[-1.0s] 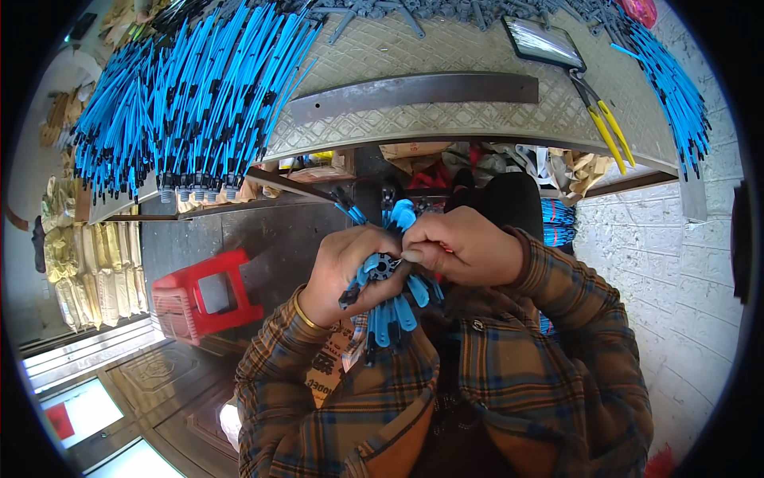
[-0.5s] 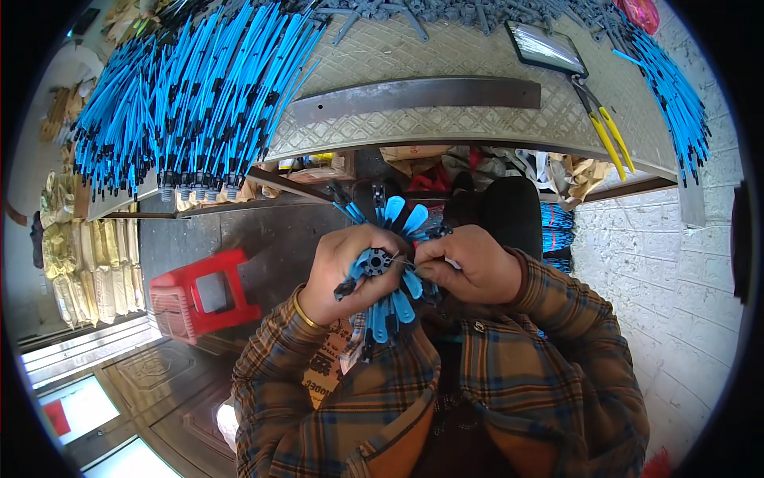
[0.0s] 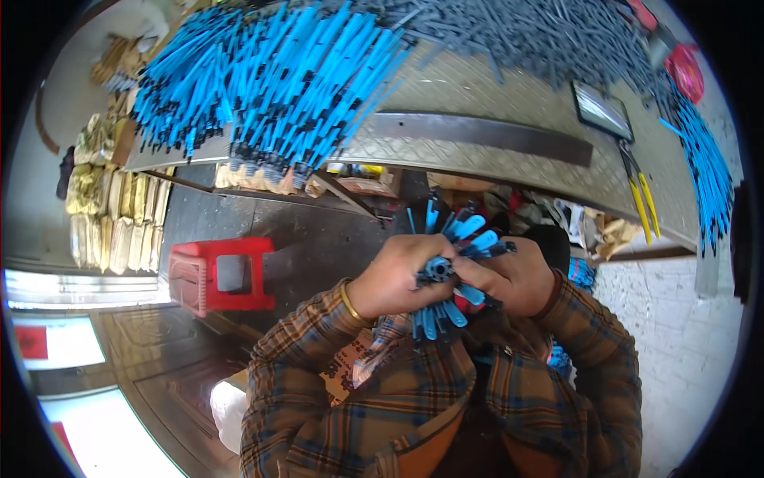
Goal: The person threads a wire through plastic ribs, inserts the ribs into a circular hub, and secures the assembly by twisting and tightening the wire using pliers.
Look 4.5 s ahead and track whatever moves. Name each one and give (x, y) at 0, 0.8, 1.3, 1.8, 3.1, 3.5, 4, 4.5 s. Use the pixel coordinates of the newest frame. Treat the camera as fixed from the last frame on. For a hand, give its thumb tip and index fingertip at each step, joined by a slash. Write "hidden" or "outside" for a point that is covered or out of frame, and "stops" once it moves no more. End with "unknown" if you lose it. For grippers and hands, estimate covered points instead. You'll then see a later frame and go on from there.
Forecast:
blue rib bundle with wired hub: (449, 272) (448, 249) (446, 254) (439, 255) (442, 271) (447, 265) (449, 259) (447, 258)
yellow-handled pliers: (637, 189) (637, 189) (633, 200) (505, 251) (495, 308) (502, 300) (499, 281) (498, 277)
left hand: (449, 283)/(447, 260) (456, 268)/(456, 255) (464, 279)/(468, 260) (459, 288)/(465, 252) (456, 308)/(474, 269) (458, 302)/(474, 265) (461, 293)/(477, 258) (457, 293)/(472, 254)
right hand: (477, 279)/(453, 260) (553, 238)/(557, 222) (623, 237)/(627, 230) (538, 263)/(530, 245) (520, 334)/(488, 317) (525, 334)/(501, 305) (529, 328)/(495, 309) (516, 326)/(497, 291)

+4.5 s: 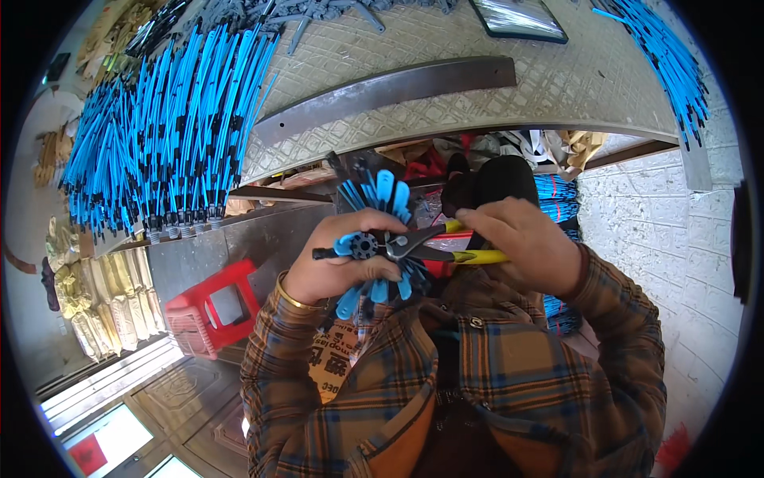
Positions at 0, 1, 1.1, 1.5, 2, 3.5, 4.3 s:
blue rib bundle with wired hub: (374, 246) (381, 267) (381, 266) (382, 266) (378, 269) (390, 207) (170, 122)
yellow-handled pliers: (446, 243) (456, 277) (457, 276) (454, 277) (451, 284) (623, 98) (469, 275)
left hand: (397, 280)/(401, 232) (402, 305)/(415, 252) (403, 304)/(415, 251) (401, 308)/(416, 254) (394, 316)/(415, 258) (411, 248)/(413, 216) (58, 154)/(64, 123)
right hand: (482, 291)/(452, 256) (487, 282)/(483, 294) (487, 283)/(483, 294) (482, 281)/(477, 291) (475, 287)/(476, 299) (632, 126)/(640, 107) (245, 231)/(231, 185)

